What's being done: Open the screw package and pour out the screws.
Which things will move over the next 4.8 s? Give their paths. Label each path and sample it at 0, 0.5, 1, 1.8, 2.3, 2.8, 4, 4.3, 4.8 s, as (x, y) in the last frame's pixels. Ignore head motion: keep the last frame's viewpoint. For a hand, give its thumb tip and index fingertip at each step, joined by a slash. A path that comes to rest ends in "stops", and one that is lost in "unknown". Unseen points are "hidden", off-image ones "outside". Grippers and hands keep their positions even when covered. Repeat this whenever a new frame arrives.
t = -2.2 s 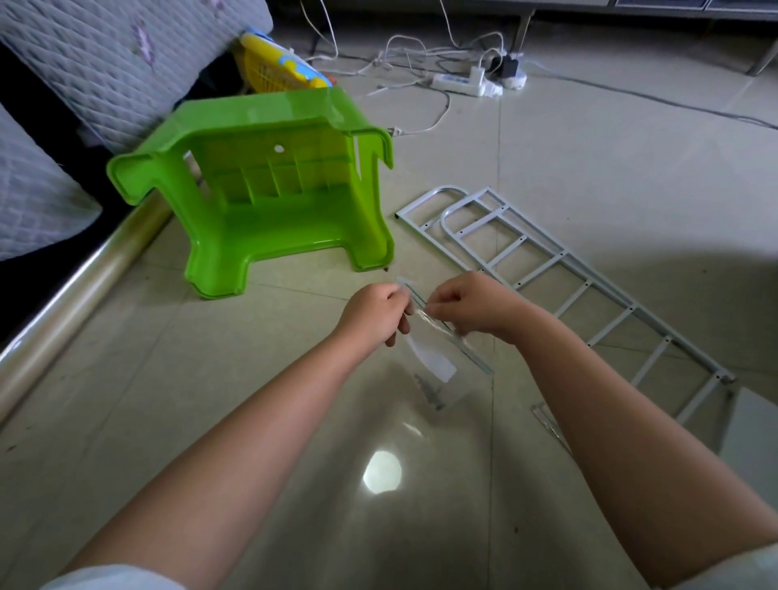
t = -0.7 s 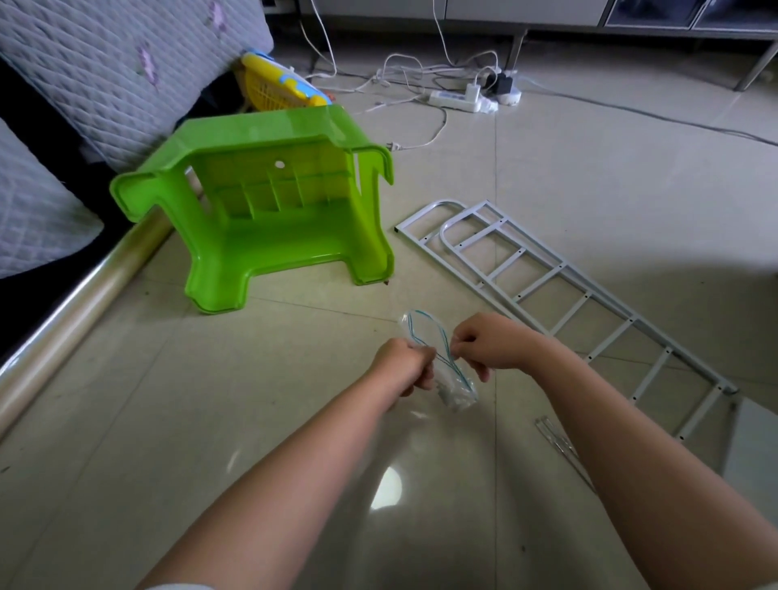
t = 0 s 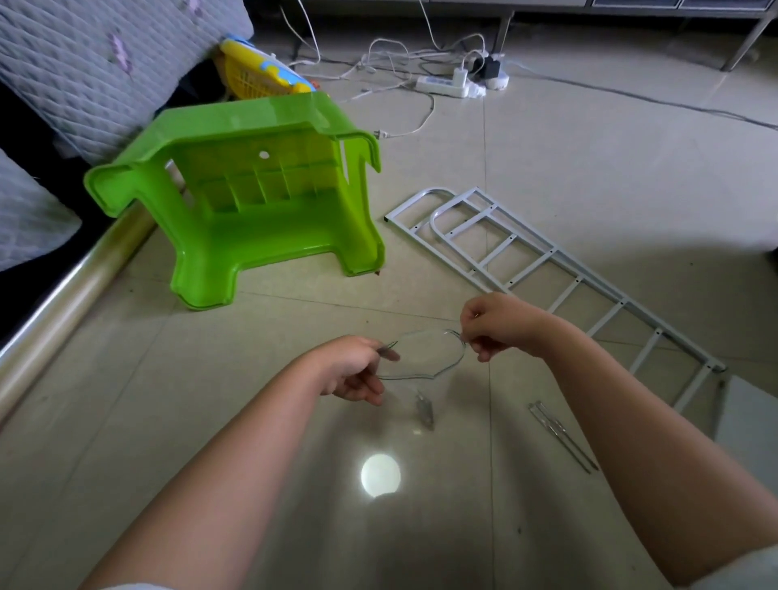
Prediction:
clear zip plastic bag: (422, 371) (379, 398) (361, 397) (460, 405) (522, 393) (544, 395) (203, 375) (73, 495) (11, 483)
bunch of black screws: (424, 410) (424, 421) (408, 417) (494, 435) (494, 409) (483, 403) stops
left hand: (365, 363)/(394, 353) (327, 378)/(329, 353) (314, 387)/(317, 401) (402, 414)/(406, 407) (476, 448)/(459, 428) (472, 429)/(454, 417) (227, 395)/(236, 387) (113, 474)/(137, 453) (232, 423)/(233, 411)
right hand: (465, 335)/(469, 335) (437, 365)/(447, 380) (411, 415)/(419, 413) (520, 409)/(515, 412) (561, 371)/(559, 374) (579, 357)/(581, 369) (402, 386)/(404, 378) (301, 431)/(299, 405) (316, 409)/(312, 396)

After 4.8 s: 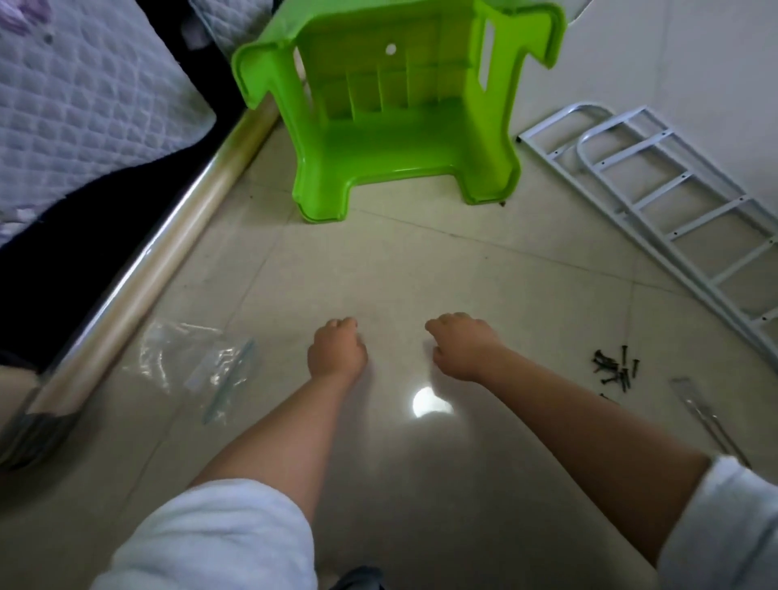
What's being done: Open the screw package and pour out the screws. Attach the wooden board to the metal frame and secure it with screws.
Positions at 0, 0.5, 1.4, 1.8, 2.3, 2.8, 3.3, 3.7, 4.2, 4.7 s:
white metal ladder frame: (703, 219) (703, 219) outside outside outside (526, 152) (415, 162) (415, 219) (409, 212) (409, 212)
left hand: (351, 337)/(350, 325) (540, 342)/(531, 308) (564, 367)/(548, 351) (707, 206)/(709, 217) outside/(667, 32) (399, 65)/(434, 92) (353, 220)/(346, 211) (355, 271)/(347, 253) (400, 261)/(396, 217) (708, 303)/(696, 295)
right hand: (438, 339)/(431, 325) (732, 349)/(738, 338) outside outside (755, 272)/(730, 298) (587, 237)/(604, 230) (487, 236)/(482, 262) (475, 282)/(475, 279) (501, 286)/(515, 255) outside

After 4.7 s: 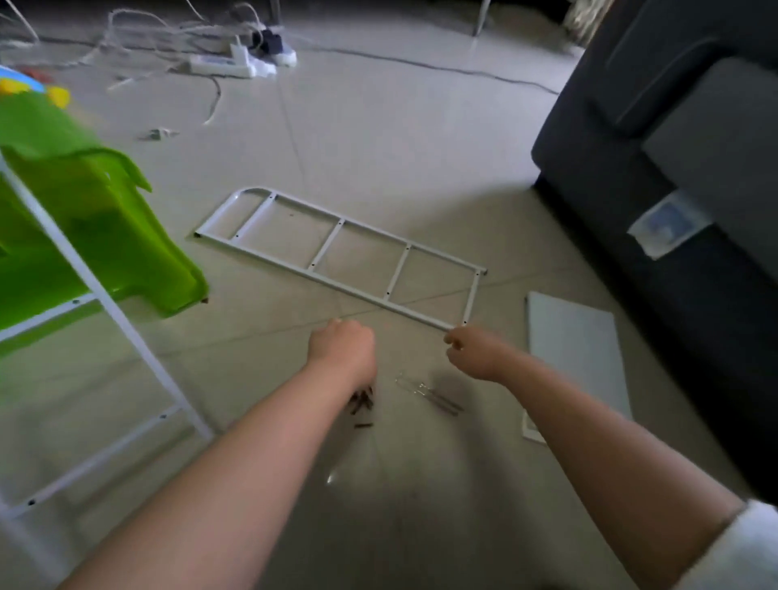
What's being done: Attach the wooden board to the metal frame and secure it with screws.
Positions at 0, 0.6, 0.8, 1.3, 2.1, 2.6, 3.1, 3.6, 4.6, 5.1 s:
white metal ladder frame: (73, 365) (73, 365) (73, 365) (73, 365) (73, 365) (73, 365) (73, 365) (73, 365) outside outside
white wooden board: (577, 359) (605, 363) (604, 361) (594, 370) (522, 341) (339, 559) outside outside outside outside
left hand: (358, 340)/(357, 332) (549, 391)/(529, 381) (552, 393)/(534, 387) (517, 398)/(511, 398) (400, 394)/(391, 370) (254, 544)/(259, 534) (186, 578)/(187, 552) outside outside outside
right hand: (448, 345)/(443, 333) (604, 396)/(628, 397) (606, 397)/(623, 400) (599, 409)/(611, 406) (525, 292)/(530, 287) (391, 421)/(391, 406) (372, 459)/(376, 455) (392, 473)/(390, 482) (123, 467)/(156, 459) (180, 427)/(163, 414)

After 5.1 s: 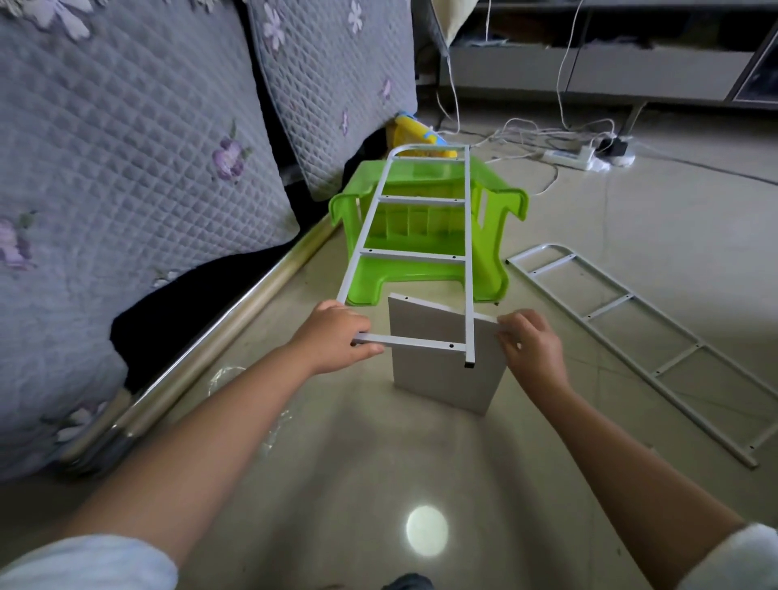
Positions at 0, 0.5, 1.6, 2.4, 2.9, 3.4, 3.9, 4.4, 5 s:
white metal ladder frame: (415, 237) (417, 234) (433, 247) (432, 256) (435, 259) (429, 266) stops
white wooden board: (445, 355) (446, 355) (448, 348) (450, 348) (451, 331) (432, 324) stops
left hand: (386, 341)/(351, 340) (361, 322)/(354, 296) (383, 315)/(371, 290) (378, 285)/(372, 288) (390, 281)/(399, 273) (386, 279)/(393, 281) (383, 282)/(382, 289) (385, 288)/(378, 293) (379, 287)/(378, 281)
right hand: (504, 338)/(500, 326) (516, 347)/(508, 335) (516, 316)/(509, 298) (517, 326)/(513, 331) (511, 309)/(507, 310) (487, 302)/(482, 295) (485, 281)/(482, 264) (493, 291)/(486, 292) (495, 291)/(486, 287)

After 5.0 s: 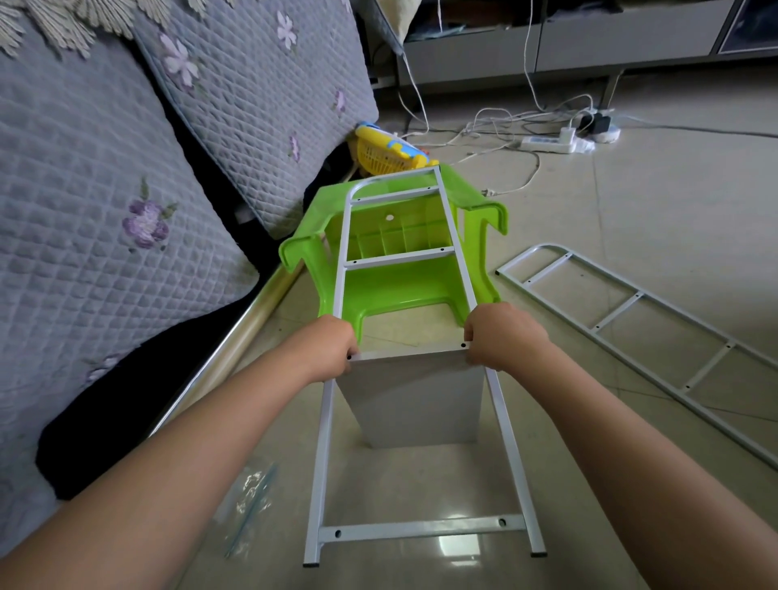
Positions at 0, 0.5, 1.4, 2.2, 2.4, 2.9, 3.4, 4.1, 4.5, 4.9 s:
white wooden board: (413, 397) (411, 398) (412, 397) (410, 401) (412, 399) (425, 402) (430, 406) (424, 404) stops
single black screw: (622, 512) (622, 512) (622, 512) (622, 512) (622, 512) (622, 512) (622, 512) (572, 439) (541, 395) (509, 347)
left hand: (341, 356)/(334, 356) (333, 352)/(334, 353) (344, 362)/(331, 356) (344, 359)/(334, 367) (363, 361)/(342, 365) (419, 349)/(420, 352) (430, 342)/(424, 341) (435, 366)/(421, 340) (435, 363)/(421, 334) (428, 361)/(419, 343)
right hand: (480, 344)/(468, 336) (475, 343)/(469, 340) (478, 346)/(464, 339) (473, 349)/(458, 338) (478, 349)/(463, 339) (487, 338)/(464, 335) (596, 418)/(579, 415) (622, 525)/(612, 512) (577, 470)/(570, 462) (522, 334)/(510, 325)

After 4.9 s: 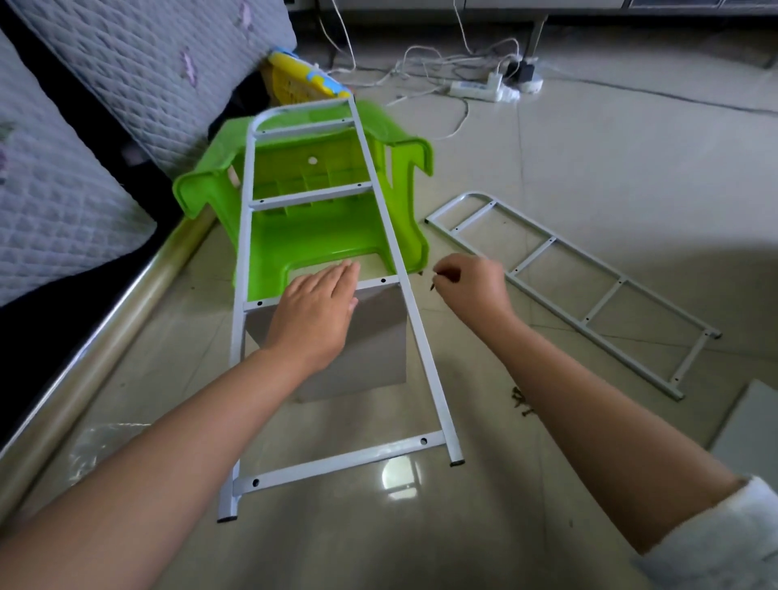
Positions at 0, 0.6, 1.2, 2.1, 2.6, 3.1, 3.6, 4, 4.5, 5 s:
single black screw: (433, 285) (374, 271) (372, 273) (379, 274) stops
clear-handled screwdriver: (603, 432) (603, 432) (603, 432) (603, 432) (603, 432) (591, 421) (586, 431) (589, 421) (589, 421) hidden
clear-handled screwdriver: (612, 430) (612, 430) (612, 430) (612, 430) (612, 430) (612, 430) (612, 430) (612, 419) (607, 418) (515, 328)
left hand: (350, 302)/(342, 285) (335, 284)/(348, 243) (307, 292)/(312, 284) (302, 289)/(295, 299) (384, 276)/(363, 245) (387, 294)/(360, 303) (388, 295)/(354, 288) (384, 298)/(354, 275) (385, 300)/(351, 289) (379, 286)/(362, 254)
right hand: (445, 271)/(434, 264) (387, 267)/(378, 264) (384, 265)/(380, 268) (377, 267)/(379, 258) (544, 348)/(543, 356) (582, 455)/(590, 443) (589, 476)/(595, 472) (615, 451)/(618, 452) (594, 449)/(594, 458) (504, 328)/(503, 321)

